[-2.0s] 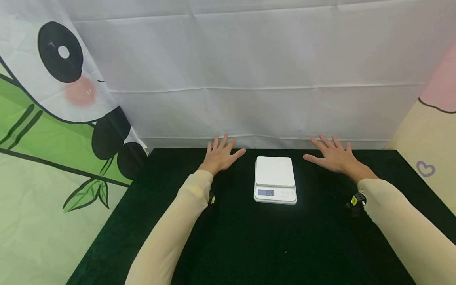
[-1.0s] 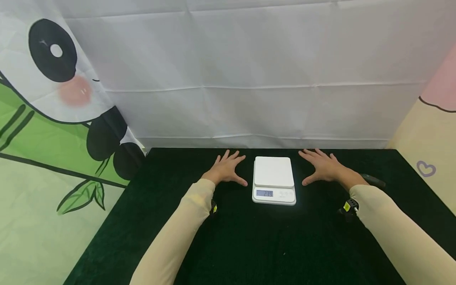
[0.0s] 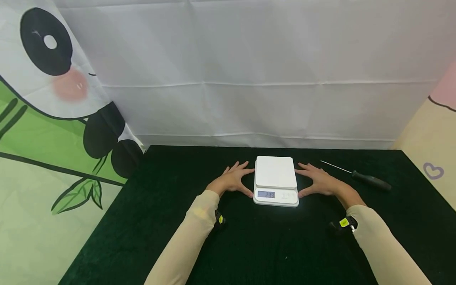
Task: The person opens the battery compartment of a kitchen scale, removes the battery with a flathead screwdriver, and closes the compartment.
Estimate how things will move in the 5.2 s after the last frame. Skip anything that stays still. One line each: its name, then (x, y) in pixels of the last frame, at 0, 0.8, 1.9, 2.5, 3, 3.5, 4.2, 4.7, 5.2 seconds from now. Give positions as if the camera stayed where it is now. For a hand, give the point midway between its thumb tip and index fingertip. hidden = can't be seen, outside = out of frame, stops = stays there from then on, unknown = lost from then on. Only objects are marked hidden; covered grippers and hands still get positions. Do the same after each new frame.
white kitchen scale: (276, 181) (277, 181) (278, 166) (278, 161) stops
left hand: (247, 181) (248, 182) (247, 170) (248, 160) stops
right hand: (289, 182) (291, 182) (296, 170) (294, 162) (292, 161) stops

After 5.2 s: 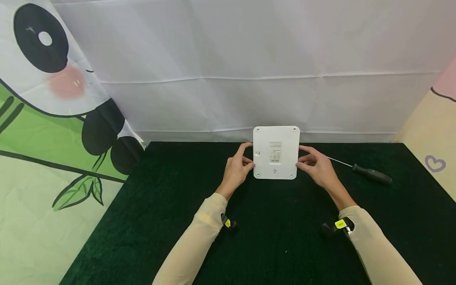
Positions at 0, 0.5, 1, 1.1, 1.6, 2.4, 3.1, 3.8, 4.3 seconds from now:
white kitchen scale: (276, 153) (276, 163) (277, 168) stops
white battery cover: (261, 153) (263, 160) (265, 164) (265, 164) (265, 165) (265, 165) (264, 170) stops
left hand: (247, 153) (248, 160) (249, 166) (250, 167) (249, 161) (250, 149) (243, 154) (239, 158) (238, 159)
right hand: (291, 154) (290, 161) (291, 168) (291, 168) (292, 170) (293, 182) (297, 177) (301, 175) (301, 174)

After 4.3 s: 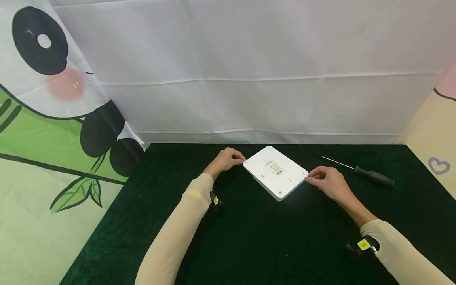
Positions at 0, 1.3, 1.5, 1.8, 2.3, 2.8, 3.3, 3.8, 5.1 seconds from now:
white battery cover: (266, 174) (269, 179) (269, 179) (271, 180) (273, 182) (273, 182) (273, 182) (273, 183) (274, 179)
left hand: (238, 161) (237, 168) (237, 168) (237, 169) (239, 173) (239, 173) (245, 169) unknown
right hand: (301, 177) (299, 172) (298, 170) (296, 168) (293, 164) (293, 164) (282, 165) (271, 173) (270, 174)

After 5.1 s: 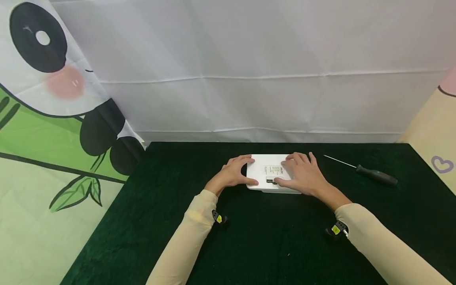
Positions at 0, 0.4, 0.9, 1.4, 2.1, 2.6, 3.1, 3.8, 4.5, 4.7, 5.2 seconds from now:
white battery cover: (275, 177) (275, 176) (275, 176) (285, 176) (324, 175) (328, 178) stops
dark-handled flathead screwdriver: (362, 170) (362, 170) (362, 170) (362, 170) (362, 170) (362, 170) (362, 170) (362, 170) (356, 162) (345, 157) (315, 155)
right hand: (271, 171) (270, 178) (270, 181) (278, 178) (318, 177) (323, 183) (342, 165) (359, 173) (352, 165) (343, 159) (315, 153)

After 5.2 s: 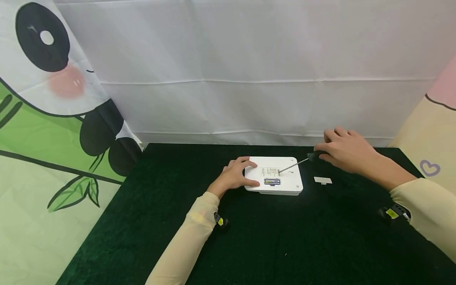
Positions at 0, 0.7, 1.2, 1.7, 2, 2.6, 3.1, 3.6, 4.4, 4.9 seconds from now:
dark-handled flathead screwdriver: (313, 156) (302, 158) (296, 157) (306, 160) (316, 169) (318, 171) (318, 169) (315, 166) (310, 164) (316, 170)
right hand: (312, 156) (300, 155) (294, 154) (304, 159) (313, 167) (316, 170) (316, 169) (313, 165) (307, 162) (313, 169)

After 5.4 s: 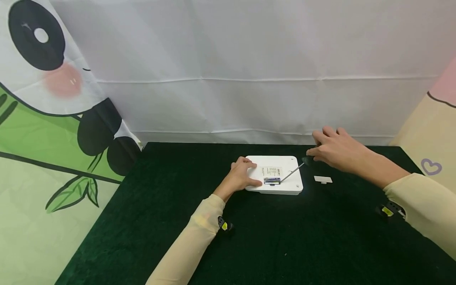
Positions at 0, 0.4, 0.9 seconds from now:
dark-handled flathead screwdriver: (306, 161) (314, 166) (317, 169)
right hand: (305, 158) (311, 164) (314, 167)

